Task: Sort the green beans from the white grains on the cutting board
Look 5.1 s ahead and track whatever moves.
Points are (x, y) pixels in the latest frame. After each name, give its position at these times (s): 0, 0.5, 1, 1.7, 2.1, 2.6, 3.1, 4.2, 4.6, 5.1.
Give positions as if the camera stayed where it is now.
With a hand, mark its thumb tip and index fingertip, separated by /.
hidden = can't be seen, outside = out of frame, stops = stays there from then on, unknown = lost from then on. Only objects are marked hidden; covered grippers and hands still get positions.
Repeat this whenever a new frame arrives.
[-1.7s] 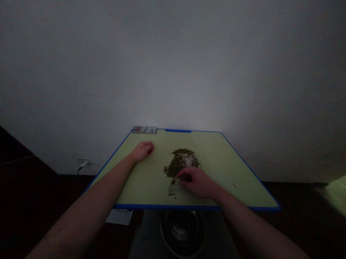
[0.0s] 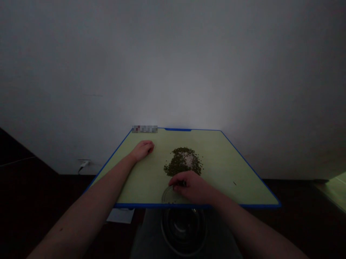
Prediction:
clear plastic protractor: (170, 194) (182, 196) (188, 180) (180, 175) (174, 179) (175, 188) (182, 191) (190, 195) (187, 194) (183, 190)
right hand: (176, 188)/(169, 187) (188, 191)/(180, 188) (196, 178)/(190, 174) (187, 172)/(181, 168) (181, 175)/(174, 172) (180, 183)/(173, 181) (189, 186)/(182, 183) (195, 189)/(189, 186) (193, 190)/(187, 187) (190, 186)/(183, 183)

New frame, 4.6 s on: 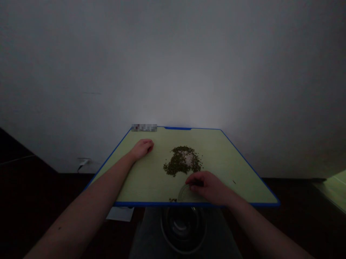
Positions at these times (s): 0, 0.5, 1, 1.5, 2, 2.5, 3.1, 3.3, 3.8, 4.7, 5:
clear plastic protractor: (187, 193) (182, 188) (183, 192) (178, 190) (177, 192) (184, 195) (210, 170) (210, 171) (204, 170) (197, 189) (197, 192)
right hand: (193, 188)/(186, 185) (189, 185)/(182, 182) (189, 188)/(182, 186) (185, 185)/(178, 182) (184, 187)/(176, 185) (190, 190)/(183, 188) (215, 169)/(212, 165) (215, 169)/(211, 166) (209, 168)/(205, 165) (204, 184)/(198, 179) (203, 188)/(198, 183)

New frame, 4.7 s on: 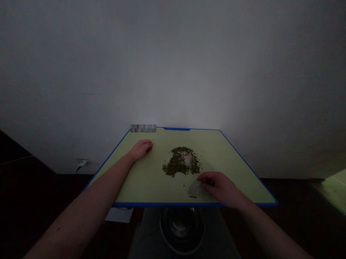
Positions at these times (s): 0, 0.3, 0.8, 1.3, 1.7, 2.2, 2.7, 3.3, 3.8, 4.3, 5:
clear plastic protractor: (197, 189) (197, 193) (197, 194) (197, 196) (192, 179) (187, 192) (190, 193) (183, 171) (179, 172) (176, 178) (182, 193)
right hand: (203, 184)/(197, 180) (203, 188)/(197, 184) (203, 190)/(198, 187) (203, 192)/(197, 187) (199, 176)/(194, 172) (194, 188)/(188, 184) (196, 190)/(191, 185) (189, 170)/(184, 166) (186, 170)/(181, 167) (182, 175)/(176, 172) (188, 189)/(182, 186)

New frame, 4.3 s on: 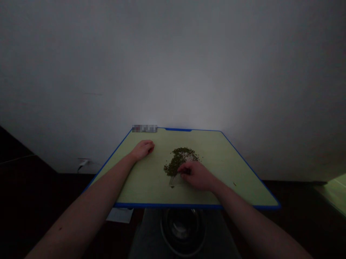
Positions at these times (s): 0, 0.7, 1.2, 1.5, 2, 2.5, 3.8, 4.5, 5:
clear plastic protractor: (177, 179) (183, 194) (188, 195) (199, 189) (209, 174) (207, 171) (194, 182) (202, 185) (199, 192)
right hand: (184, 176)/(177, 173) (189, 190)/(183, 186) (195, 192)/(189, 188) (205, 186)/(200, 182) (214, 172)/(211, 169) (213, 170)/(210, 166) (200, 179)/(196, 175) (208, 182)/(204, 179) (206, 189)/(201, 184)

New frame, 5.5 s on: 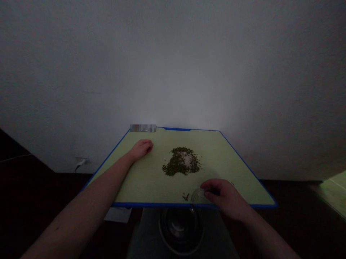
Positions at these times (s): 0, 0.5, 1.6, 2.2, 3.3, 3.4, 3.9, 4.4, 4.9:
clear plastic protractor: (199, 196) (200, 184) (198, 195) (196, 194) stops
right hand: (206, 193)/(201, 188) (206, 182)/(202, 178) (205, 191)/(199, 186) (203, 191)/(198, 187) (202, 191)/(196, 187) stops

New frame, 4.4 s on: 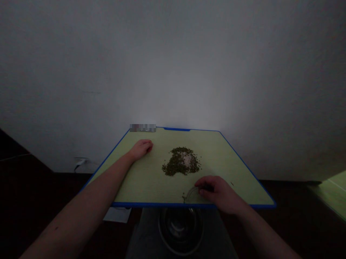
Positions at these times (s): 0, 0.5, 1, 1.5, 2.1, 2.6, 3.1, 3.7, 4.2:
clear plastic protractor: (194, 195) (193, 194) (193, 194) (194, 190) (192, 194) (191, 193) (189, 192) (194, 184) (192, 191)
right hand: (201, 191)/(195, 187) (200, 191)/(194, 187) (200, 190)/(194, 187) (201, 186)/(196, 182) (199, 190)/(193, 186) (199, 190)/(193, 186) (196, 189)/(190, 184) (200, 182)/(195, 177) (198, 186)/(192, 183)

